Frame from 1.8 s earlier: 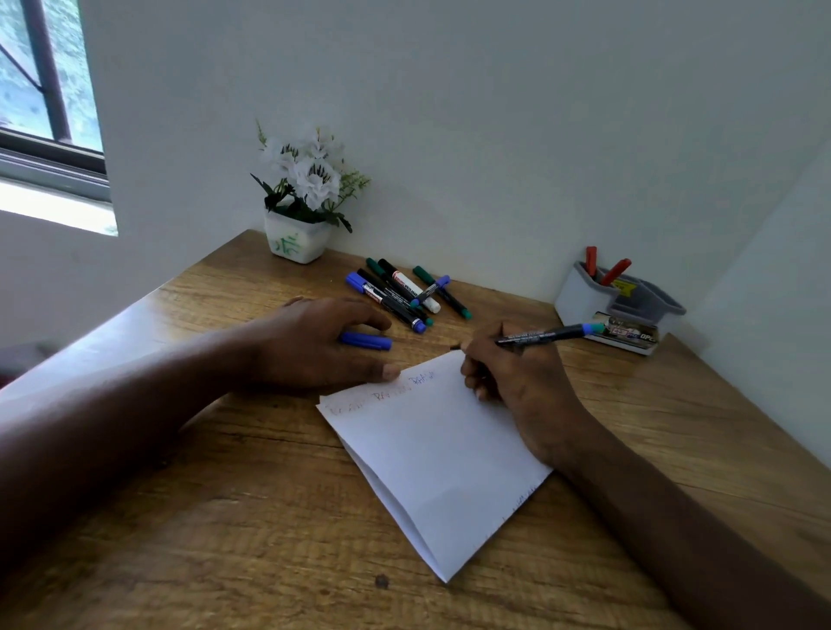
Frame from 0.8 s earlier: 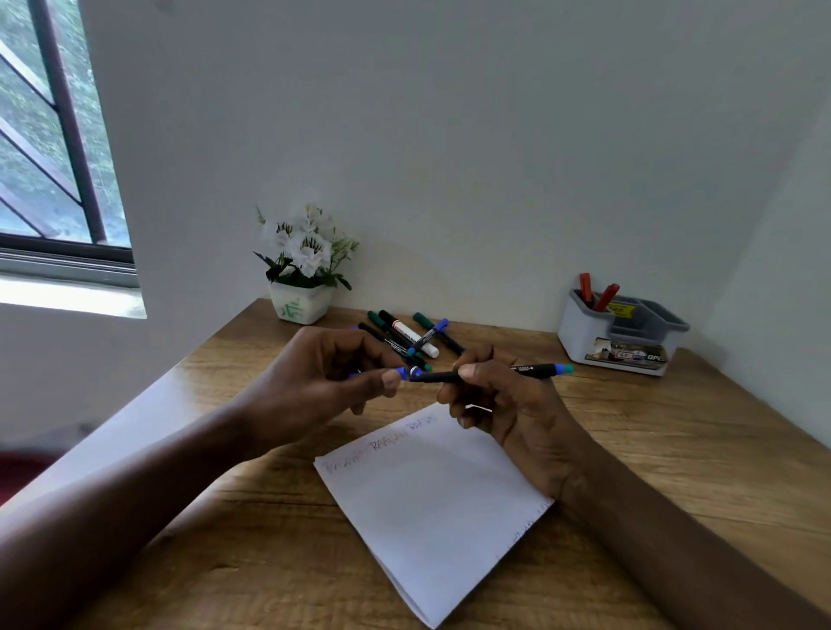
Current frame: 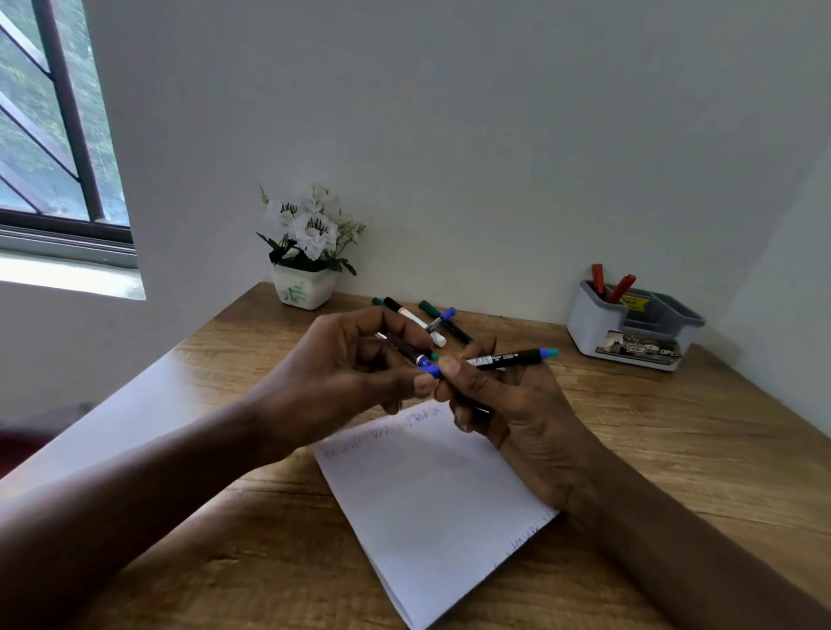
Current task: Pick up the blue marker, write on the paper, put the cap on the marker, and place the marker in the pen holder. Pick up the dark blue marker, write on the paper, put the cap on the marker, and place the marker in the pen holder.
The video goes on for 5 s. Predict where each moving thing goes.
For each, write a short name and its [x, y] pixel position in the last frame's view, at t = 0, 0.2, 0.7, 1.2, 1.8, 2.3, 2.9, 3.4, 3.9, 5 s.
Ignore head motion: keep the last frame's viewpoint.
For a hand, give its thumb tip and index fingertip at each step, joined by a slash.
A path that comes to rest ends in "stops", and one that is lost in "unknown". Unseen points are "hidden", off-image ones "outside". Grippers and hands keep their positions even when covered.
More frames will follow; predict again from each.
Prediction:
black marker with blue ends: [491, 361] [490, 366] [479, 337] [641, 303] [664, 238] [636, 280] stops
black marker with dark blue ends: [440, 320] [440, 320] [440, 320] [440, 320] [440, 320] [440, 320] [440, 320] [436, 311] [493, 346] [510, 362]
left hand: [426, 386]/[425, 349] [427, 385]/[422, 363] [408, 366]/[406, 357] [429, 406]/[430, 378] [432, 410]/[439, 377] [432, 407]/[441, 375] [426, 410]/[430, 378] [426, 410]/[436, 370] [426, 379]/[431, 312] [404, 389]/[413, 378]
right hand: [445, 364]/[443, 368] [449, 369]/[439, 379] [495, 319]/[457, 317] [629, 285]/[651, 254] [662, 234]/[693, 191] [675, 285]/[670, 231] [484, 323]/[454, 302] [447, 307]/[440, 301] [492, 340]/[478, 338] [484, 347]/[479, 361]

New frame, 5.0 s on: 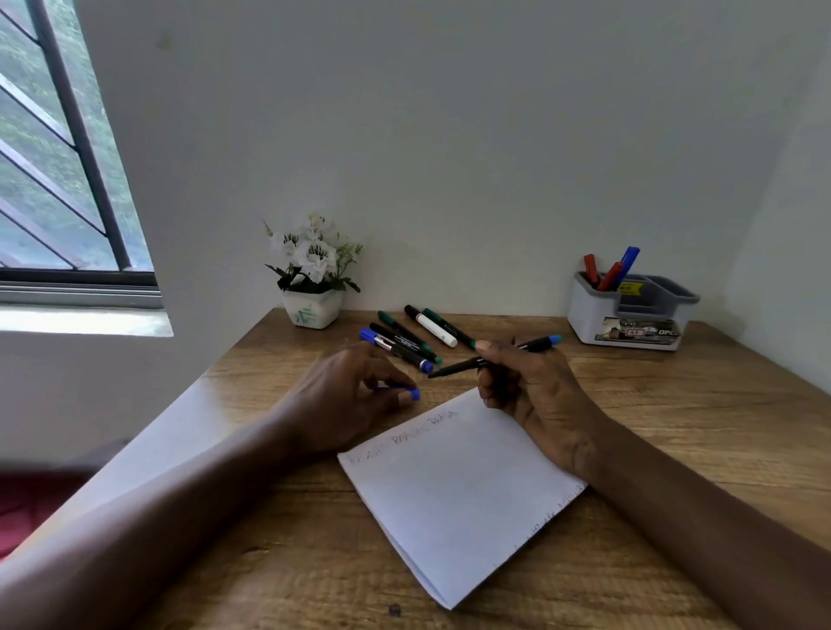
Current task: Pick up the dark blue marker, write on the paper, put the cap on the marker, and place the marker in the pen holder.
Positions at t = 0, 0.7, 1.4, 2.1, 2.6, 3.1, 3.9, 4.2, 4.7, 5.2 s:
black marker with dark blue ends: [500, 356] [506, 376] [497, 364] [496, 367] [498, 366] [499, 362] [506, 361] [507, 364] [535, 351] [509, 365]
dark blue marker cap: [404, 392] [399, 402] [400, 401] [400, 401] [400, 402] [400, 401] [401, 400] [401, 399] [409, 376] [434, 378]
left hand: [409, 392]/[417, 381] [428, 422]/[412, 366] [427, 421]/[414, 368] [427, 422]/[415, 370] [425, 420]/[414, 369] [427, 419]/[415, 368] [428, 417]/[416, 368] [428, 417]/[416, 368] [406, 380]/[410, 370] [427, 386]/[434, 374]
right hand: [476, 345]/[472, 358] [454, 399]/[453, 401] [451, 391]/[463, 402] [452, 392]/[465, 404] [456, 390]/[469, 403] [459, 389]/[472, 401] [464, 386]/[475, 398] [468, 382]/[471, 391] [494, 353]/[474, 353] [461, 364]/[457, 372]

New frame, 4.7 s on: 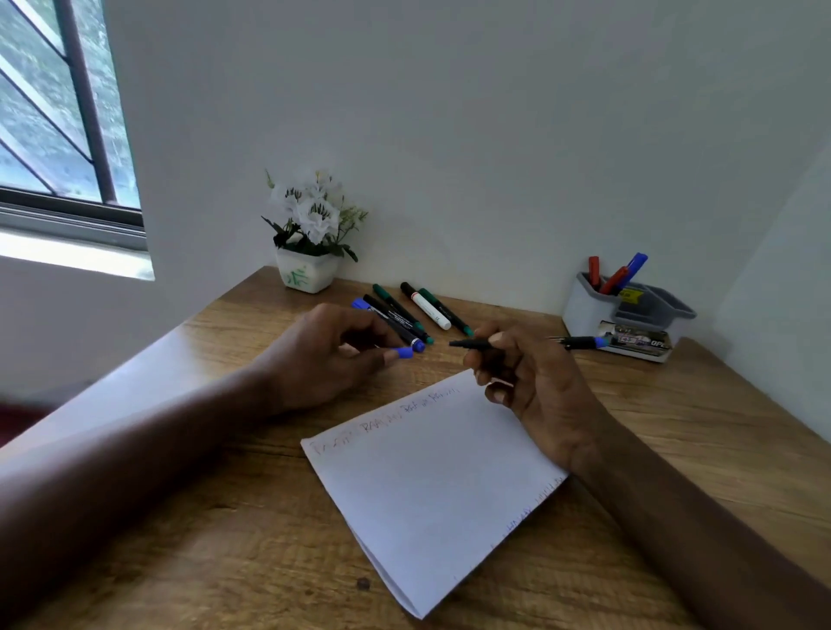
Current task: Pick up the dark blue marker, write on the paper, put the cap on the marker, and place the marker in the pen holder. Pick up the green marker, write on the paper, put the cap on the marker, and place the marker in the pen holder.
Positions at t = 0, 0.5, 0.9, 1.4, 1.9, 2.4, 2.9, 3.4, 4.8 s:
black marker with dark blue ends: [535, 343] [505, 353] [494, 346] [508, 303] [654, 237] [623, 262] [627, 266] stops
black marker with green ends: [445, 312] [445, 312] [445, 312] [445, 312] [445, 312] [445, 312] [445, 312] [447, 313] [485, 357]
dark blue marker cap: [400, 352] [427, 357] hidden hidden hidden hidden hidden hidden hidden
left hand: [396, 356]/[402, 346] [420, 364]/[427, 353] [422, 359]/[425, 355] [427, 377]/[427, 344] [427, 390]/[430, 362] [430, 390]/[435, 358] [427, 394]/[434, 357] [429, 391]/[436, 353] [396, 353]/[389, 336]
right hand: [490, 341]/[471, 337] [456, 347]/[450, 354] [445, 343]/[436, 348] [484, 317]/[485, 277] [654, 229]/[705, 186] [630, 251]/[617, 238] [544, 241]/[529, 238] [438, 303]/[435, 296] [472, 354]/[454, 326]

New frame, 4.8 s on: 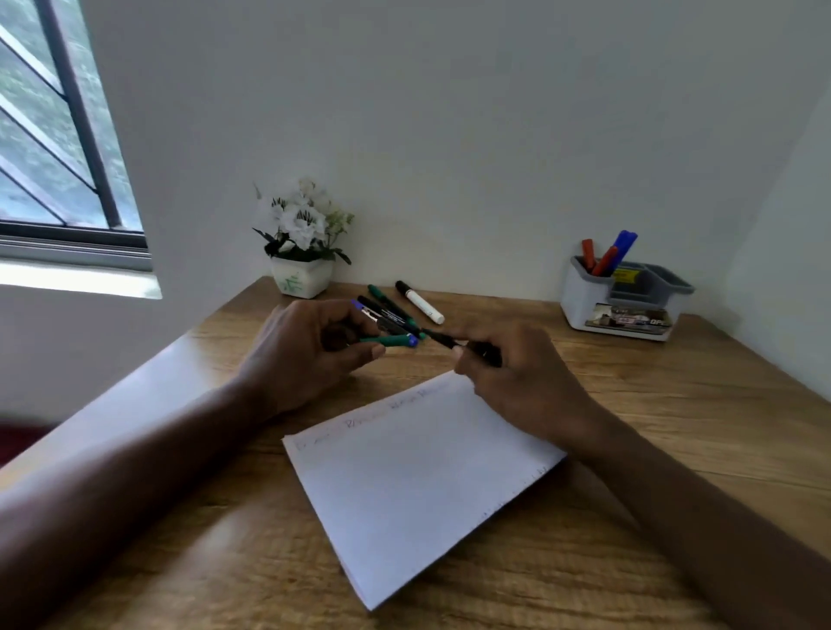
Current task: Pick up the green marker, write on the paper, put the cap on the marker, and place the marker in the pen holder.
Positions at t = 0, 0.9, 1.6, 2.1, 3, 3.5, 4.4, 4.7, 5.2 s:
black marker with green ends: [470, 347] [527, 344] [508, 351] [504, 336] [505, 336] [509, 335] [513, 335] [514, 335] [529, 331]
green marker cap: [384, 340] hidden [378, 360] stops
left hand: [383, 349]/[375, 333] [406, 394]/[421, 340] [405, 396]/[381, 329] [406, 396]/[385, 330] [405, 396]/[389, 334] stops
right hand: [458, 344]/[439, 319] [459, 339]/[443, 357] [458, 367]/[446, 363] [456, 360]/[463, 376] [456, 361]/[463, 374] [458, 360]/[465, 372] [466, 357]/[466, 369] [467, 355]/[466, 369] [482, 343]/[475, 359]

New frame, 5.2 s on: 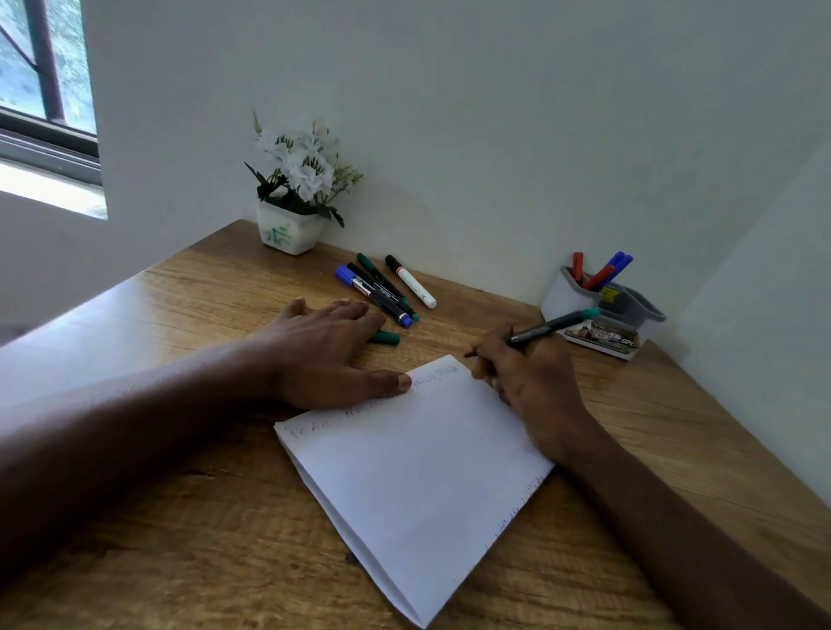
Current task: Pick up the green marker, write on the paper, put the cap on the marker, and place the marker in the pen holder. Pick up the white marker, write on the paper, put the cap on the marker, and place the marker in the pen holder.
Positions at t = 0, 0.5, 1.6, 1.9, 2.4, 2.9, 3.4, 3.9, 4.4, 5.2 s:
black marker with green ends: [535, 333] [528, 334] [510, 318] [513, 323] [539, 323] [711, 253] [699, 265] [636, 284] stops
white marker: [412, 282] [412, 282] [412, 282] [412, 282] [412, 282] [412, 282] [412, 282] [412, 282] [412, 282] [456, 243]
green marker cap: [384, 338] [386, 340] [447, 316] hidden hidden hidden hidden hidden hidden hidden
left hand: [408, 374]/[387, 313] [383, 339]/[391, 328] [430, 305]/[437, 312] [414, 337]/[405, 307] [413, 373]/[398, 317] [413, 373]/[402, 321] [417, 371]/[407, 320] [414, 370]/[406, 320] [412, 373]/[401, 317] [415, 367]/[406, 310]
right hand: [484, 336]/[475, 351] [484, 324]/[474, 324] [474, 307]/[458, 312] [496, 294]/[471, 290] [533, 304]/[535, 280] [722, 240]/[783, 212] [699, 257]/[738, 228] [729, 288]/[740, 257] [453, 278]/[444, 275] [454, 248]/[450, 237]

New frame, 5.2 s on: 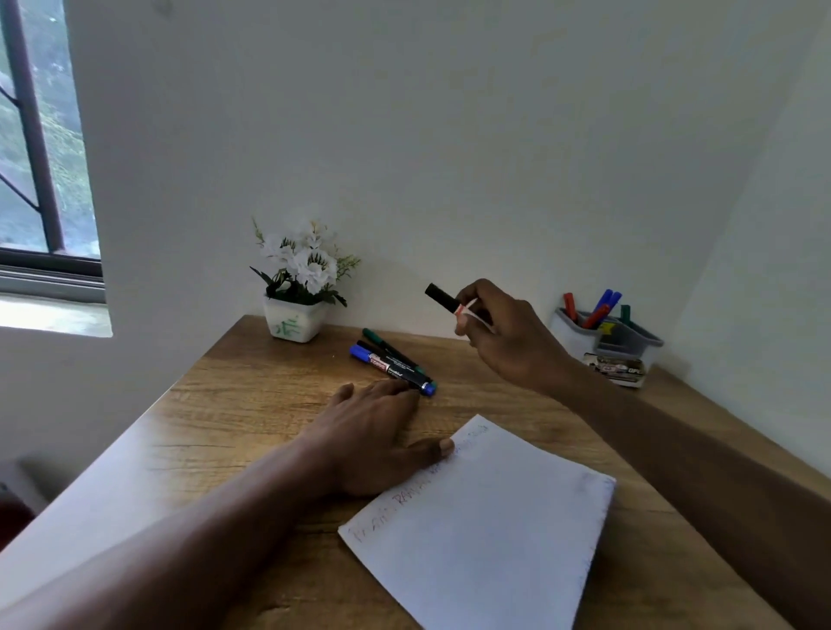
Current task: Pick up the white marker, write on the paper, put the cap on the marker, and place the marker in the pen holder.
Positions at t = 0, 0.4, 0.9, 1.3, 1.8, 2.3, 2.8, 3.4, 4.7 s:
white marker: [462, 310] [470, 403] [462, 413] [466, 420] [482, 396] [482, 400] [486, 460] [500, 452] [469, 452]
black marker cap: hidden hidden [436, 409] [434, 417] [408, 401] [396, 413] stops
left hand: [450, 441]/[426, 381] [454, 412]/[462, 361] [447, 416]/[458, 385] [444, 423]/[460, 393] [419, 401]/[423, 384] [425, 415]/[386, 399] [415, 432]/[375, 380] [414, 431]/[375, 383] [414, 431]/[375, 388]
right hand: [461, 316]/[456, 307] [458, 409]/[445, 388] [458, 420]/[436, 395] [461, 430]/[434, 393] [484, 395]/[462, 354] [473, 404]/[459, 361] [455, 426]/[429, 412] [428, 450]/[416, 456] [399, 486]/[422, 494]

